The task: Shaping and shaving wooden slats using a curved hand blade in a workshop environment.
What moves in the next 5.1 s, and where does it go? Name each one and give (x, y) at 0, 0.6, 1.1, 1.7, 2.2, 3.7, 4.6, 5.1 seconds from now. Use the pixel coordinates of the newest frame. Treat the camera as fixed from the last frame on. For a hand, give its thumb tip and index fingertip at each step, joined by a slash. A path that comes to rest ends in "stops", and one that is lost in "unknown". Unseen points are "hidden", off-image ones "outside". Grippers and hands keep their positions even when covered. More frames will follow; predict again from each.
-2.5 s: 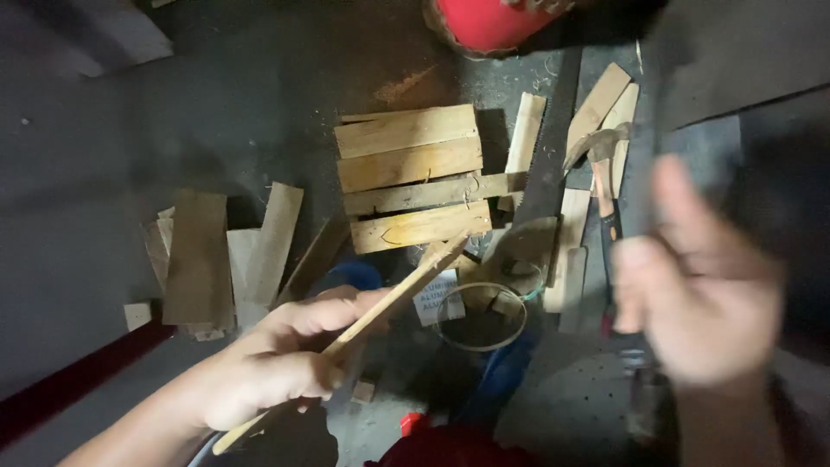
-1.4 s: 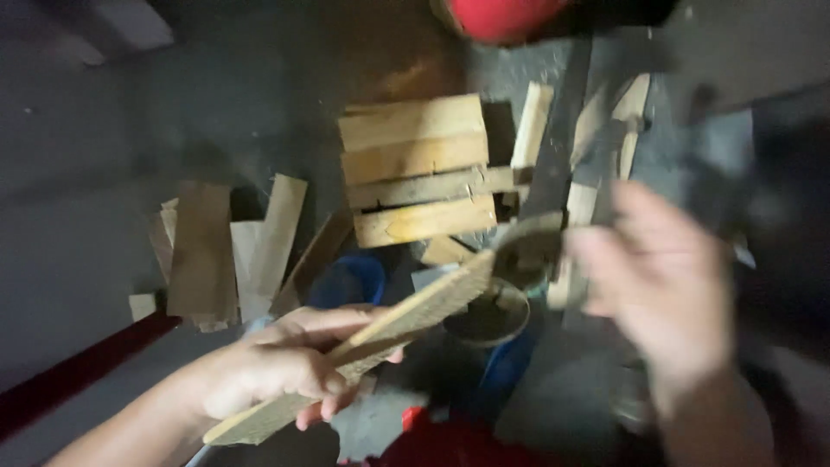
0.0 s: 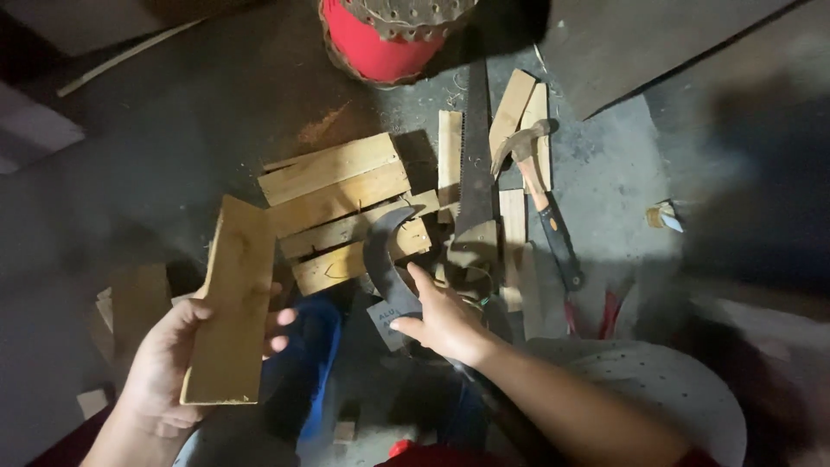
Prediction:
curved hand blade: (402, 298) (395, 299) (365, 345) stops
wide wooden slat with a knot: (233, 305) (229, 305) (324, 276) (380, 249) (379, 243) (371, 205) stops
narrow pale wooden slat: (168, 314) (168, 314) (168, 314) (168, 314) (155, 291) (230, 233) stops
left hand: (216, 303)/(262, 274) (215, 300)/(258, 278) (320, 299)/(334, 271) (209, 321)/(184, 314) (204, 319)/(182, 342) (311, 258)/(304, 259) stops
right hand: (395, 321)/(411, 265) (413, 291)/(425, 257) (359, 341)/(350, 345) (409, 302)/(394, 292) (407, 301)/(391, 294) (406, 288)/(391, 286) (403, 288)/(388, 287) (402, 294)/(388, 293)

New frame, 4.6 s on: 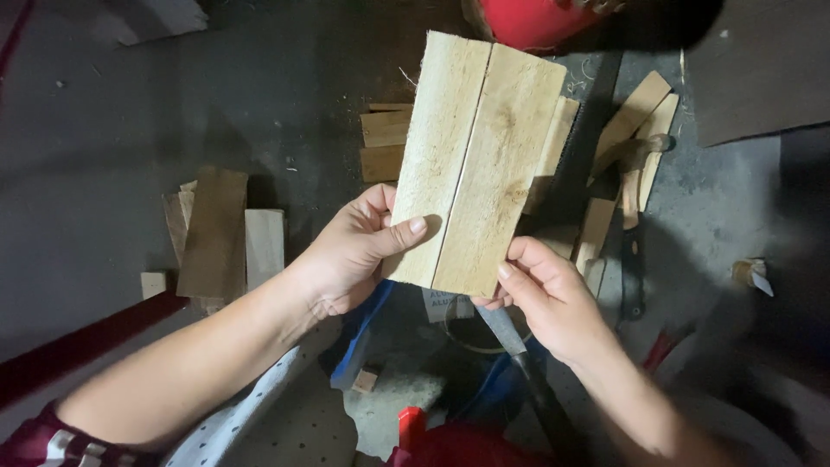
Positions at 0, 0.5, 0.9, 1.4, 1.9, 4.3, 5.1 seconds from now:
curved hand blade: (495, 318) (495, 318) (495, 318) (495, 318) (495, 318) (495, 318) (388, 323)
wide wooden slat with a knot: (498, 173) (498, 170) (499, 170) (499, 168) (505, 164) (533, 220) (533, 220)
narrow pale wooden slat: (437, 161) (440, 159) (441, 159) (438, 155) (422, 153) (360, 200) (426, 229)
left hand: (431, 216)/(417, 211) (428, 213)/(421, 210) (428, 214)/(420, 212) (428, 220)/(413, 213) (412, 221)/(388, 213) (338, 210)/(391, 212) (390, 221)/(419, 253)
right hand: (499, 268)/(481, 262) (497, 273)/(478, 268) (495, 273)/(476, 268) (493, 271)/(476, 268) (512, 256)/(496, 252) (524, 332)/(558, 364) (416, 376)/(412, 410)

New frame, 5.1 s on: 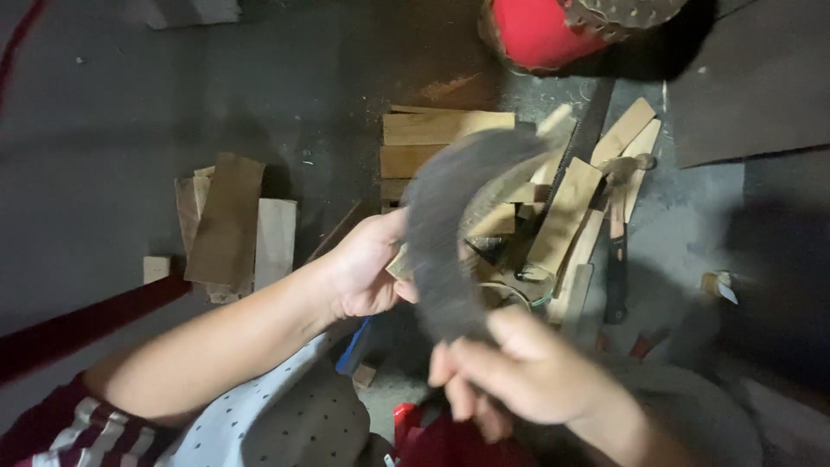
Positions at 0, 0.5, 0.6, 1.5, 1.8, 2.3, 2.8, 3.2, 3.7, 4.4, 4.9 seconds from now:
curved hand blade: (444, 285) (407, 297) (432, 283) (446, 277) (466, 269) (571, 216) (554, 239) (473, 255) (481, 247) (478, 250) (509, 237)
narrow pale wooden slat: (493, 197) (541, 239) (527, 241) (506, 253) (494, 257) (434, 265) (408, 267) (417, 286) (417, 292) stops
left hand: (433, 202)/(456, 233) (464, 241)/(486, 278) (455, 254)/(452, 289) (435, 269)/(424, 290) (426, 269)/(421, 308) (383, 259)/(374, 315) (357, 261)/(356, 315) (368, 274)/(366, 321) (367, 284)/(372, 328) (373, 285)/(373, 334) (371, 294)/(385, 326)
right hand: (454, 342)/(446, 376) (428, 360)/(430, 390) (442, 349)/(442, 380) (458, 331)/(457, 360) (477, 322)/(474, 350) (562, 281)/(554, 302) (527, 302)/(560, 200) (461, 326)/(532, 215) (482, 299)/(510, 241) (470, 315)/(507, 240) (487, 296)/(492, 245)

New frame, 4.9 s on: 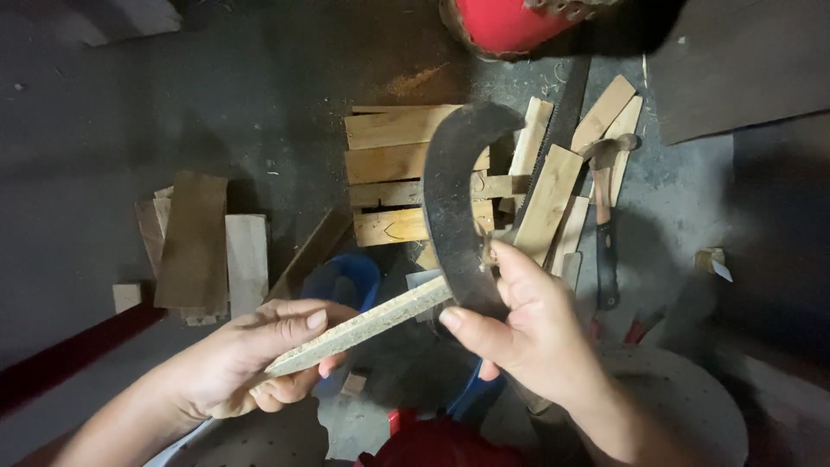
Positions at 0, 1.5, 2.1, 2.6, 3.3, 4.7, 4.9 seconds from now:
curved hand blade: (460, 253) (584, 214) (558, 218) (387, 296) (381, 316) (623, 207) (585, 221)
narrow pale wooden slat: (376, 319) (345, 202) (347, 175) (460, 189) (477, 205) (425, 251) (426, 229)
left hand: (326, 320)/(345, 351) (298, 277)/(299, 211) (320, 228)/(346, 210) (416, 199)/(438, 211) (419, 249)/(422, 283) (361, 275)/(402, 286) (366, 255)/(397, 273)
right hand: (444, 317)/(451, 257) (571, 250)/(567, 182) (545, 260)/(541, 186) (396, 370)/(451, 244) (400, 393)/(431, 255) (586, 252)/(628, 177) (560, 275)/(599, 179)

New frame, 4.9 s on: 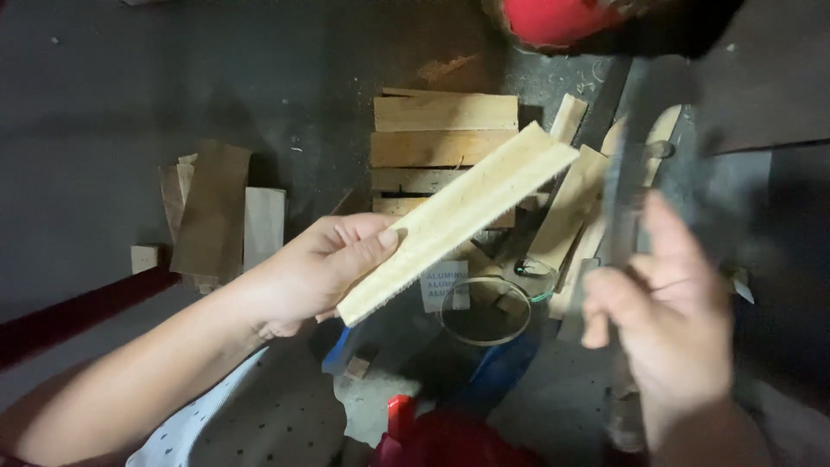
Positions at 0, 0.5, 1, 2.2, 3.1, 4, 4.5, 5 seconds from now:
curved hand blade: (622, 227) (629, 225) (642, 220) (401, 294) (393, 299) (650, 221) (652, 233) (650, 231)
narrow pale wooden slat: (456, 221) (449, 198) (446, 192) (515, 206) (543, 232) (441, 207) (450, 193) (455, 197)
left hand: (395, 241)/(423, 262) (397, 217)/(427, 230) (394, 213)/(415, 248) (443, 208)/(448, 228) (450, 245)/(471, 256) (388, 224)/(403, 243) (395, 211)/(422, 235) (399, 213)/(423, 235)
right hand: (591, 281)/(642, 186) (602, 276)/(621, 180) (620, 272)/(633, 179) (418, 353)/(403, 377) (422, 359)/(413, 392) (642, 256)/(599, 261) (648, 259)/(605, 248) (645, 257)/(612, 229)

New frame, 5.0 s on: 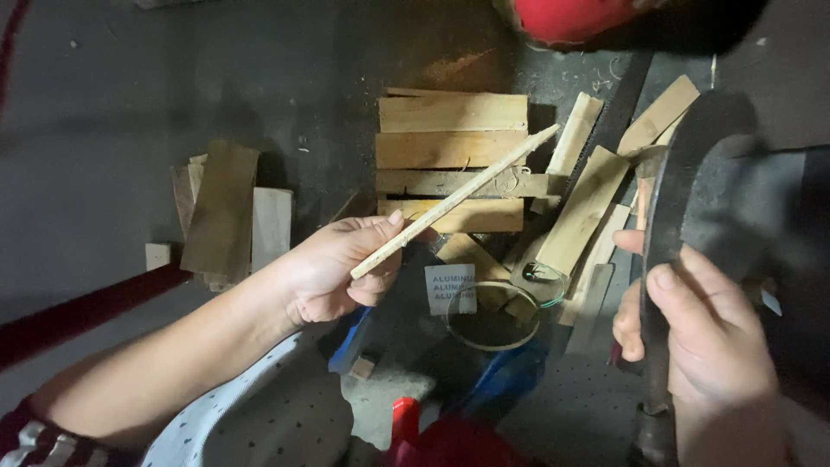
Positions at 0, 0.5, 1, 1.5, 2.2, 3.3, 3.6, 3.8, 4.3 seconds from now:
curved hand blade: (663, 240) (653, 232) (545, 260) (562, 266) (592, 253) (471, 272) (624, 243) (612, 235) (598, 236)
narrow pale wooden slat: (455, 201) (402, 175) (391, 194) (450, 216) (454, 243) (493, 277) (440, 249) (448, 233) (437, 195)
left hand: (397, 217)/(422, 240) (386, 203)/(388, 208) (450, 242)/(475, 224) (386, 203)/(409, 202) (392, 272)/(401, 285) (396, 324)/(393, 332) (360, 303)/(414, 271) (373, 288)/(418, 237) (361, 235)/(386, 188)
right hand: (656, 268)/(622, 236) (646, 265)/(612, 234) (550, 298)/(517, 236) (556, 300)/(534, 246) (574, 290)/(585, 207) (484, 325)/(468, 352) (617, 264)/(584, 287) (602, 268)/(572, 288) (589, 268)/(561, 285)

